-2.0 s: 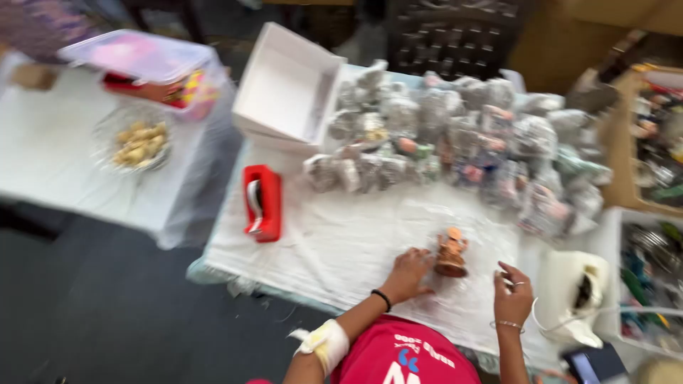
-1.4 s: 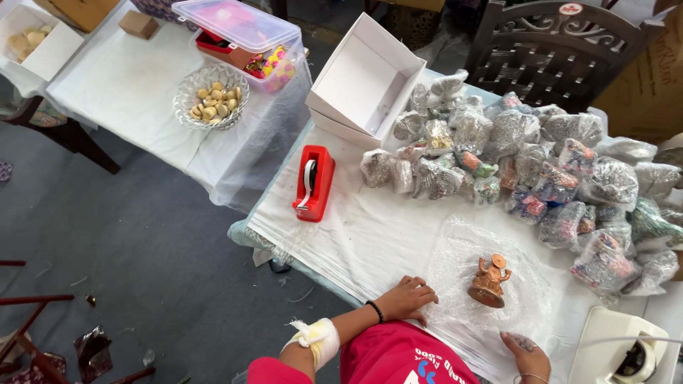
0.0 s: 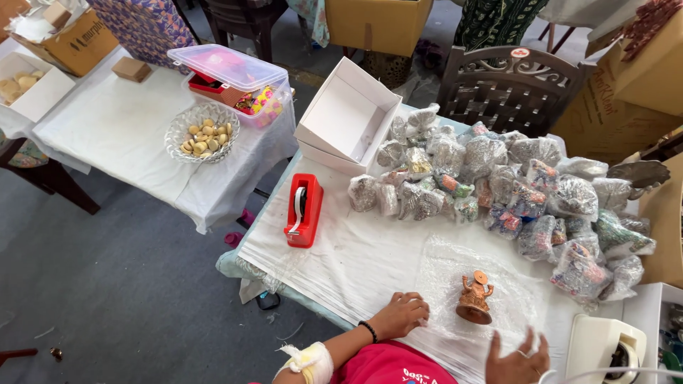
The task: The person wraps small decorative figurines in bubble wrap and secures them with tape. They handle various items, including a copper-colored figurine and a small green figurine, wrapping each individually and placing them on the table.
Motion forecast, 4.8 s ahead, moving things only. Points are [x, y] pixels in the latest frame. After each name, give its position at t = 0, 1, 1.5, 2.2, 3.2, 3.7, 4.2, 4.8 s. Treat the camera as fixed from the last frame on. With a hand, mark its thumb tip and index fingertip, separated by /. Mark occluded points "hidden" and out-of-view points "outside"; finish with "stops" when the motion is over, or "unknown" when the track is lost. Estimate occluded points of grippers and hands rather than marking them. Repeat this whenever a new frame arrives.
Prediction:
copper-colored figurine: [475, 298] [472, 296] [464, 288] [467, 292] [467, 287] [464, 285] [466, 289] [460, 285]
clear bubble wrap sheet: [477, 293] [477, 293] [463, 286] [484, 295] [483, 293] [480, 292] stops
left hand: [420, 326]/[425, 319] [434, 283]/[411, 270] [420, 262]/[416, 259] [481, 286]/[477, 285] [468, 254]/[474, 233] [478, 242]/[480, 246] [471, 281]/[470, 285] [458, 309]/[471, 295]
right hand: [495, 335]/[534, 330] [482, 316]/[482, 296] [470, 306]/[470, 291] [488, 314]/[504, 310] [465, 315]/[458, 312] [463, 337]/[455, 336] [472, 346]/[451, 337] [483, 309]/[491, 303]

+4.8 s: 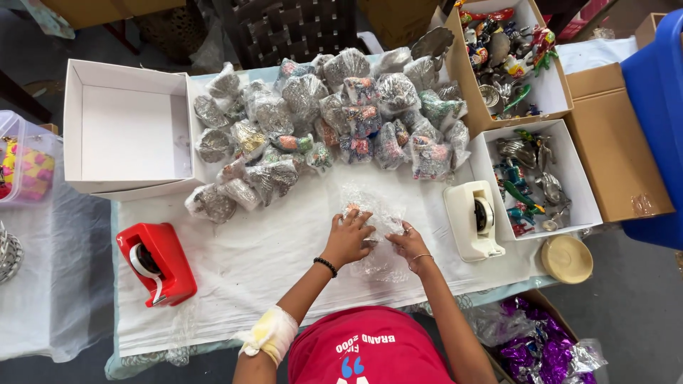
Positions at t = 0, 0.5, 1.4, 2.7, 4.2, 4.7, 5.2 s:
copper-colored figurine: [361, 226] [358, 225] [364, 231] [365, 230] [390, 232] [373, 226] [378, 226]
clear bubble wrap sheet: [374, 233] [359, 225] [364, 231] [366, 231] [396, 233] [373, 227] [376, 228]
left hand: [369, 250]/[372, 231] [374, 258]/[363, 205] [357, 214]/[362, 219] [358, 260]/[361, 249] [358, 249]/[371, 237] [370, 251]/[374, 229] [375, 252]/[373, 227]
right hand: [388, 235]/[393, 222] [368, 236]/[373, 217] [384, 239]/[382, 239] [431, 250]/[420, 228] [495, 254]/[490, 255] [433, 275]/[431, 277] [380, 237]/[398, 245]

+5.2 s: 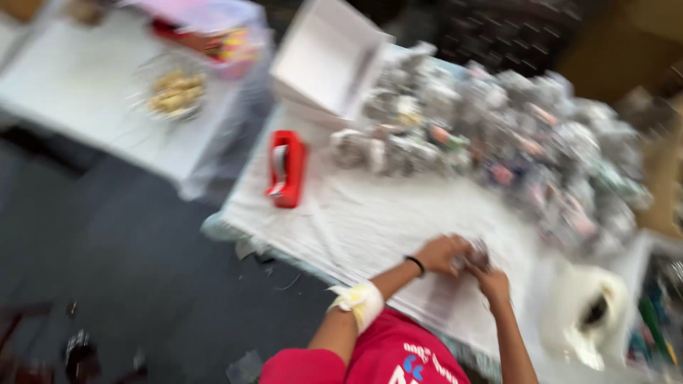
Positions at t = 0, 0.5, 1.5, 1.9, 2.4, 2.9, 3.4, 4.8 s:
copper-colored figurine: [473, 255] [472, 247] [459, 274] [455, 278] [457, 279] [460, 278] [468, 255] [481, 255]
clear bubble wrap sheet: [472, 255] [470, 246] [458, 276] [455, 280] [456, 282] [459, 281] [469, 252] [483, 252]
left hand: [458, 275]/[471, 252] [458, 268]/[462, 246] [470, 236]/[463, 237] [465, 251]/[474, 237] [465, 254]/[465, 253] [467, 267]/[476, 252] [473, 242]/[465, 242] [487, 239]/[496, 232]
right hand: [467, 265]/[479, 284] [463, 255]/[473, 262] [486, 253]/[482, 257] [480, 261]/[478, 248] [472, 268]/[477, 260] [477, 268]/[483, 255] [478, 257]/[472, 251] [492, 247]/[494, 240]

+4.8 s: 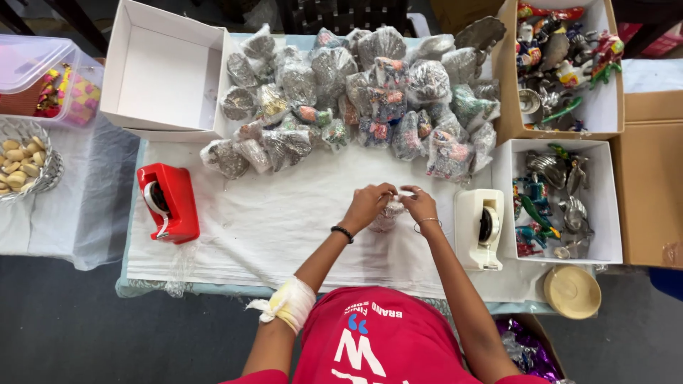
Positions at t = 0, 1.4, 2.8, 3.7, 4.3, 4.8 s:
copper-colored figurine: [388, 213] [380, 226] [380, 226] [377, 221] [353, 157] [347, 148]
clear bubble wrap sheet: [390, 210] [382, 228] [380, 227] [379, 218] [354, 155] [348, 146]
left hand: [386, 198]/[390, 189] [383, 247]/[380, 232] [380, 245]/[372, 235] [381, 224]/[365, 204] [361, 164]/[345, 144] [360, 168]/[334, 149]
right hand: [398, 201]/[398, 194] [484, 290]/[495, 295] [377, 231]/[393, 219] [400, 214]/[400, 208] [399, 207]/[399, 208] [391, 210]/[390, 211]

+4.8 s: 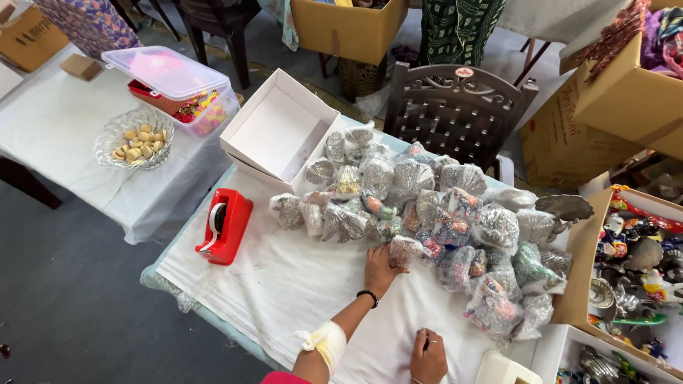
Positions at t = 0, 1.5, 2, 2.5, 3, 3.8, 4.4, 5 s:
small green figurine: hidden hidden hidden hidden outside [441, 354] [395, 329] outside
left hand: [409, 273]/[391, 244] [383, 343]/[392, 323] [387, 344]/[389, 326] [430, 358]/[423, 376] outside [443, 340]/[450, 344] [400, 311]/[400, 323] outside
right hand: [423, 330]/[422, 329] outside outside outside outside/[562, 363] outside outside outside

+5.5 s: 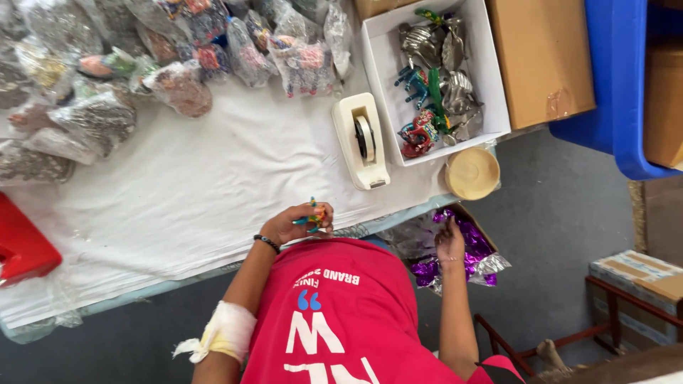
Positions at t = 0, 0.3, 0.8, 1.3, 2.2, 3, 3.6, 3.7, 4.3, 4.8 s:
small green figurine: [314, 218] [337, 222] [324, 232] [322, 232] [336, 212] [178, 217] hidden hidden hidden [170, 131]
crumpled clear bubble wrap sheet: [414, 237] [408, 237] [403, 242] [398, 248] [405, 221] [233, 200] [241, 176] [221, 181] [205, 165] [220, 152]
left hand: [320, 208]/[328, 216] [345, 212]/[350, 222] [335, 225]/[339, 232] [331, 224]/[336, 232] [349, 197]/[357, 198] [186, 217]/[182, 216] [202, 184]/[182, 165] [155, 195]/[131, 179] [182, 234]/[181, 209] [176, 126]/[166, 121]
right hand: [448, 217]/[443, 215] [426, 243]/[430, 224] [386, 205]/[389, 194] [417, 206]/[409, 203] [393, 258]/[396, 224] [261, 172]/[266, 147] [282, 149]/[299, 134] [276, 153]/[292, 135] [274, 84]/[276, 66] [253, 124]/[257, 124]

